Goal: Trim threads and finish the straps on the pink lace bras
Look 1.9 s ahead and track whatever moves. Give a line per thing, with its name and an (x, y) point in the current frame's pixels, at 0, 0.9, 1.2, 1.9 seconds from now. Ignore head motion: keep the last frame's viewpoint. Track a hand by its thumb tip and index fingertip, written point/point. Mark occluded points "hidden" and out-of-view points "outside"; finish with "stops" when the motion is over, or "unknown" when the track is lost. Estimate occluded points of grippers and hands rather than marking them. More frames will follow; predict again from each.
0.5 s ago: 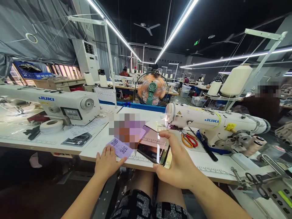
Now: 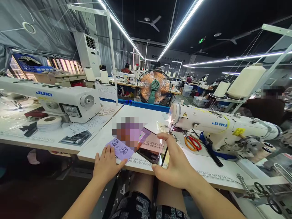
right hand: (158, 165)/(157, 139) (157, 163)/(152, 139) (156, 153)/(154, 137) unknown

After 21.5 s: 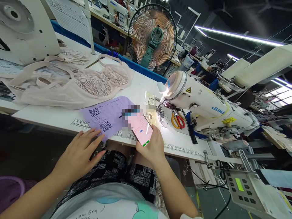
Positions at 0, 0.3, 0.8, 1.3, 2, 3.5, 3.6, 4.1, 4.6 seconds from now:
black smartphone: (140, 127) (133, 129) stops
left hand: (103, 149)/(105, 137) (93, 134)/(95, 130) (93, 114)/(90, 108) (94, 113)/(90, 109) (90, 114)/(90, 111) (91, 113)/(91, 112) (91, 113)/(91, 113) (90, 114)/(91, 112) (92, 114)/(91, 115)
right hand: (140, 141)/(151, 125) (130, 143)/(144, 127) (135, 124)/(135, 115) (152, 118)/(149, 113) (145, 128)/(141, 120) (151, 128)/(147, 125) (150, 131)/(145, 128) (152, 134)/(147, 129) (154, 134)/(150, 131)

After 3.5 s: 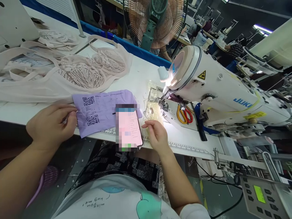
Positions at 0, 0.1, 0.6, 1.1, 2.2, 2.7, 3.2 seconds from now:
right hand: (150, 126)/(145, 124) (148, 131)/(141, 128) (151, 134)/(145, 129) (153, 134)/(147, 131) (162, 133)/(159, 129) (141, 147)/(137, 138) (149, 142)/(145, 135)

